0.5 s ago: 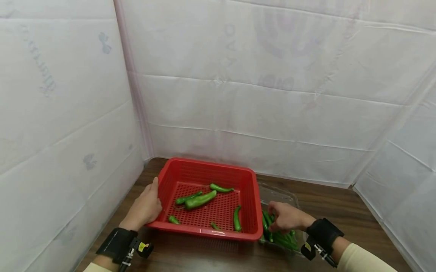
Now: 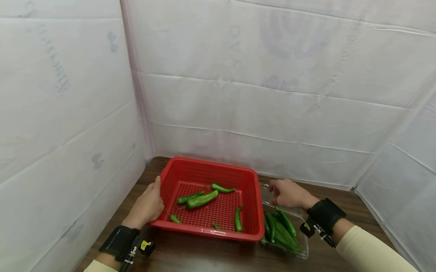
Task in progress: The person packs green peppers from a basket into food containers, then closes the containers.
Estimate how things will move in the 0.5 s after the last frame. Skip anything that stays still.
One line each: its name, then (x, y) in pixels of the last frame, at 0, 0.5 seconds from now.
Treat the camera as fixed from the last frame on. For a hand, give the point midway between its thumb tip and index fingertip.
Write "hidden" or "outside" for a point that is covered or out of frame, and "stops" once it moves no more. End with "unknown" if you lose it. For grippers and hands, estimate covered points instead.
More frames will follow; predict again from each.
right hand: (263, 200) (218, 188)

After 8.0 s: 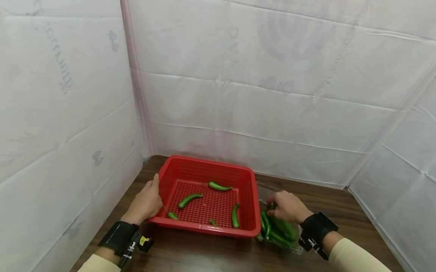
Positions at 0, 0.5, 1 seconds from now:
right hand: (262, 214) (257, 192) (221, 191)

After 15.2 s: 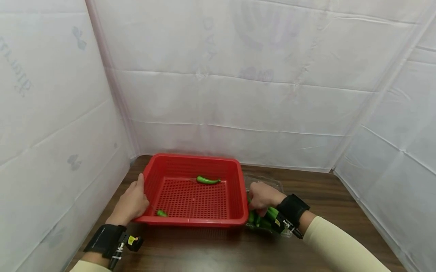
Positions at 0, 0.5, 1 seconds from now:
right hand: (246, 211) (249, 207) (232, 180)

